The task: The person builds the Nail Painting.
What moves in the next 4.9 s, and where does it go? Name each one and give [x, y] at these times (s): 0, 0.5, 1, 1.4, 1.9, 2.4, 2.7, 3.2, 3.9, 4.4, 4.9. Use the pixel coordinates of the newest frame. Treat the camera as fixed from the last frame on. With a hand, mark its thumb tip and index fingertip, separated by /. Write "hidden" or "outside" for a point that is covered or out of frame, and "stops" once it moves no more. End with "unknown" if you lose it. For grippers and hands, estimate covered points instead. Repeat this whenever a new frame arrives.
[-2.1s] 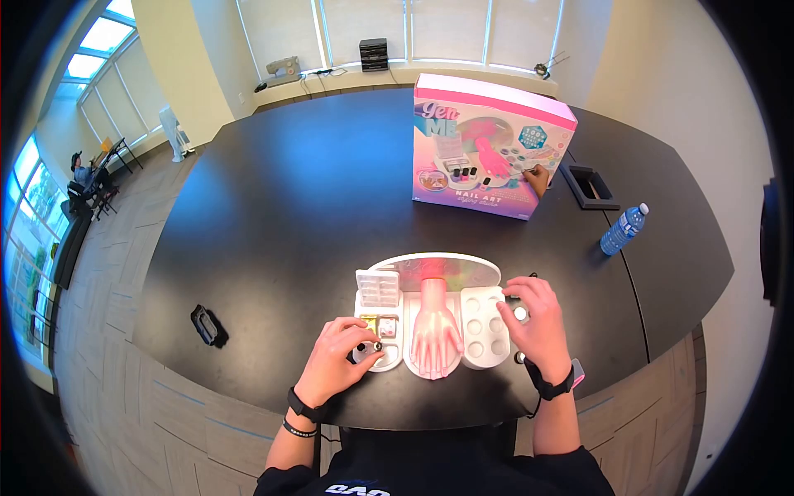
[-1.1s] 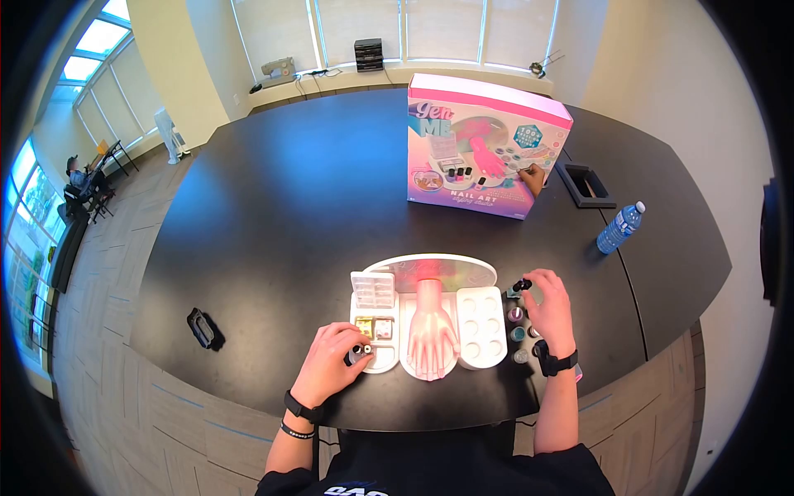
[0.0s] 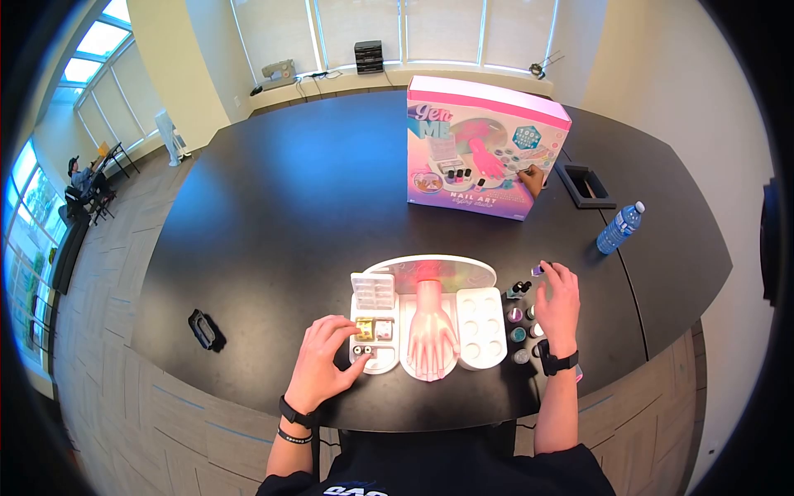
purple nail polish bottle: [537, 270] [514, 288] [435, 340] [419, 346] [379, 350] stops
teal nail polish bottle: [512, 293] [512, 293] [512, 293] [512, 293] [512, 293] [512, 293] [512, 293] [512, 293] [513, 291] [514, 289] [492, 304]
left hand: [365, 353]/[358, 330] [374, 342]/[370, 320] [424, 351]/[422, 326] [413, 355]/[417, 335] [382, 354]/[387, 340] [382, 355]/[381, 345] [380, 355]/[379, 346] [379, 356]/[377, 344] [379, 353]/[375, 327] [377, 349]/[374, 325] [400, 349]/[399, 328]
right hand: [542, 282]/[542, 262] [531, 300]/[523, 274] [457, 352]/[437, 329] [438, 364]/[414, 348] [459, 350]/[444, 329] [480, 339]/[470, 321] [501, 322]/[493, 303] [529, 297]/[524, 283] [520, 300]/[513, 290] [521, 298]/[513, 285] [505, 321]/[491, 303]

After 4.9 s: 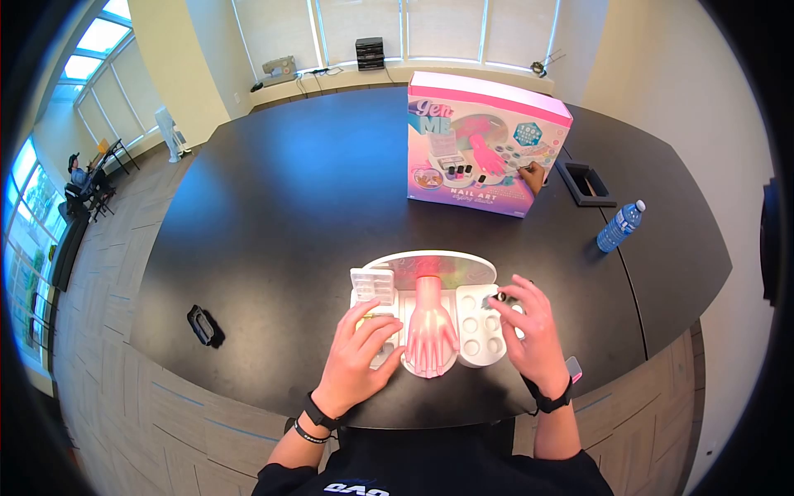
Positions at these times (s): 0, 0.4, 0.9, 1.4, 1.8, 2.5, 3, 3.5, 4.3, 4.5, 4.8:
teal nail polish bottle: [493, 300] [441, 337] [411, 347] [368, 359] [360, 360] [359, 359] [358, 358] [358, 358] [362, 357] hidden hidden
pale glitter nail polish bottle: [519, 287] [519, 287] [519, 287] [519, 287] [519, 287] [519, 287] [515, 292] [520, 289] [472, 321] [445, 337] [414, 353]
left hand: [399, 345]/[398, 324] [427, 354]/[424, 325] [413, 354]/[414, 331] [369, 359]/[376, 345] [365, 363]/[367, 350] [361, 364]/[363, 353] [360, 363]/[361, 352] [360, 361]/[360, 351] [374, 358]/[369, 334] [393, 359]/[388, 331] [414, 360]/[411, 335]
right hand: [505, 318]/[491, 300] [460, 355]/[438, 339] [441, 364]/[420, 349] [492, 321]/[480, 303] [527, 301]/[522, 279] [525, 303]/[525, 283] [523, 304]/[524, 284] [526, 302]/[527, 282] [484, 337]/[477, 314] [459, 353]/[449, 330] [428, 374]/[417, 350]

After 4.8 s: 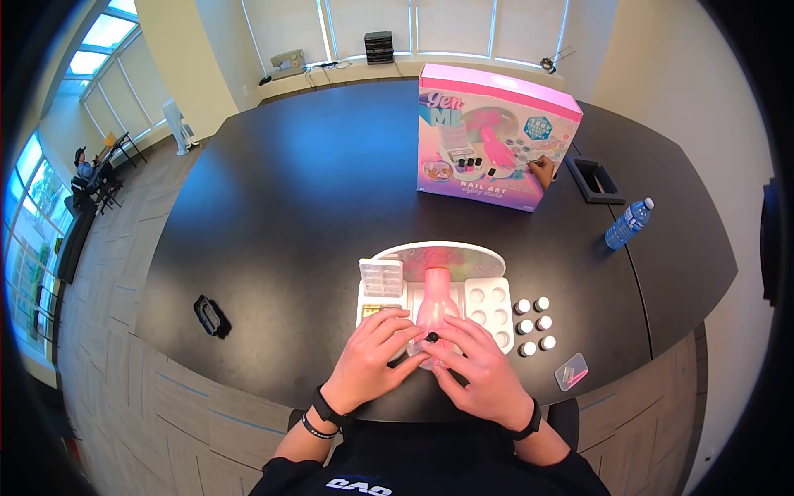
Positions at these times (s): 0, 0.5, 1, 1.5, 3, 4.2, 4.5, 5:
pale glitter nail polish bottle: [424, 342] [410, 342] [387, 347] [383, 350] stops
purple glitter pot: [522, 306] [522, 306] [522, 306] [522, 306] [522, 306] [520, 293] [500, 290] [480, 293]
left hand: [422, 352]/[420, 326] [410, 350]/[414, 330] [390, 352]/[392, 338] [386, 353]/[386, 342] stops
right hand: [436, 366]/[425, 341] [431, 370]/[414, 344] [450, 359]/[442, 323] [460, 358]/[452, 324] [540, 312]/[542, 294] [518, 297]/[521, 285] [498, 295]/[500, 284] [480, 299]/[480, 288]

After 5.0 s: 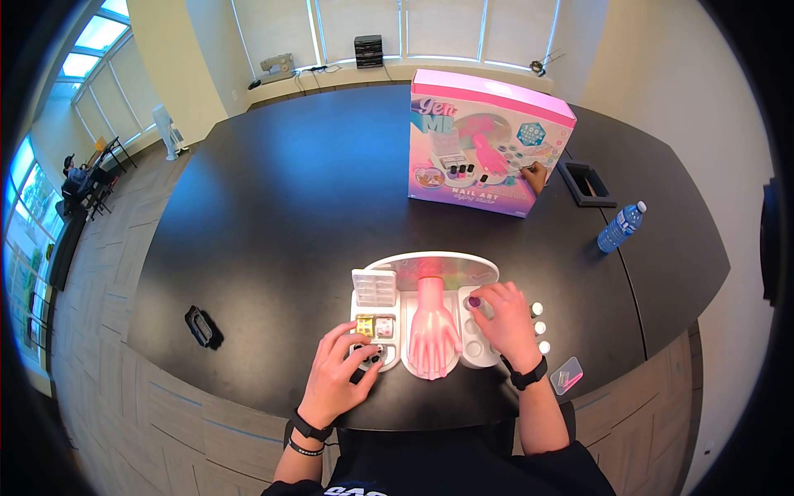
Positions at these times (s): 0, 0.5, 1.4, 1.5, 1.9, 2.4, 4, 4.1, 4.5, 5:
green glitter pot: [536, 309] [536, 309] [536, 309] [536, 309] [538, 310] [540, 309] [493, 301] stops
right hand: [474, 307]/[474, 296] [473, 308]/[473, 298] [512, 312]/[515, 292] [524, 314]/[525, 294] [536, 317]/[538, 303] [536, 313]/[540, 304] [496, 308]/[497, 299] [495, 308]/[496, 299] [494, 308]/[494, 298] [511, 310]/[511, 297]

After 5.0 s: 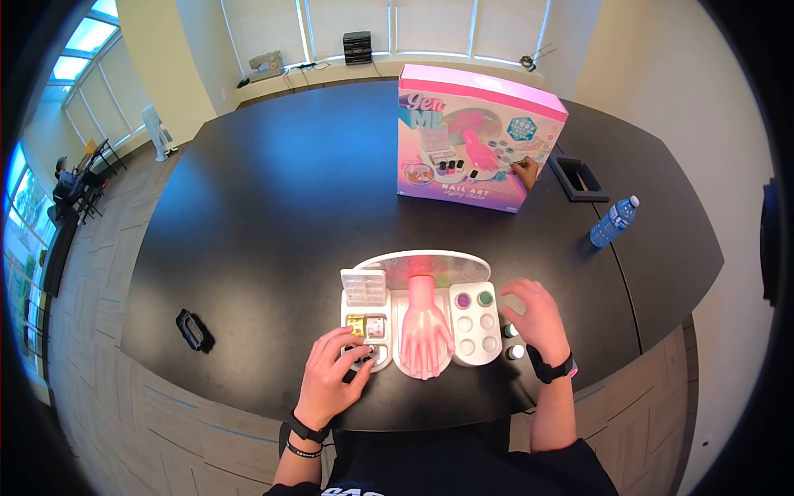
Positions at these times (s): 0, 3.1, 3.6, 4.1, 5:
teal glitter pot: [510, 330] [466, 323] stops
right hand: [504, 308]/[504, 294] [468, 330]/[466, 316] [466, 329]/[465, 316] [478, 325]/[477, 307] [530, 327]/[535, 313]

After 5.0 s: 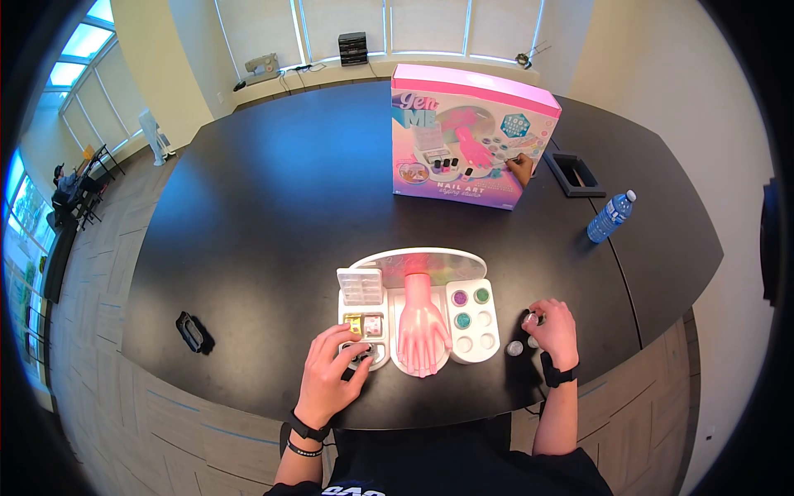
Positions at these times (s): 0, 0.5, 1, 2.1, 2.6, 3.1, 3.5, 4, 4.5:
pale pink glitter pot: [530, 321] [526, 317] [495, 315] [487, 318] stops
right hand: [528, 323]/[532, 309] [522, 319]/[530, 303] [493, 320]/[500, 305] [482, 325]/[487, 309] [484, 322]/[488, 311] [498, 323]/[503, 306] [513, 337]/[518, 317] [514, 351]/[519, 333] [513, 353]/[519, 338]

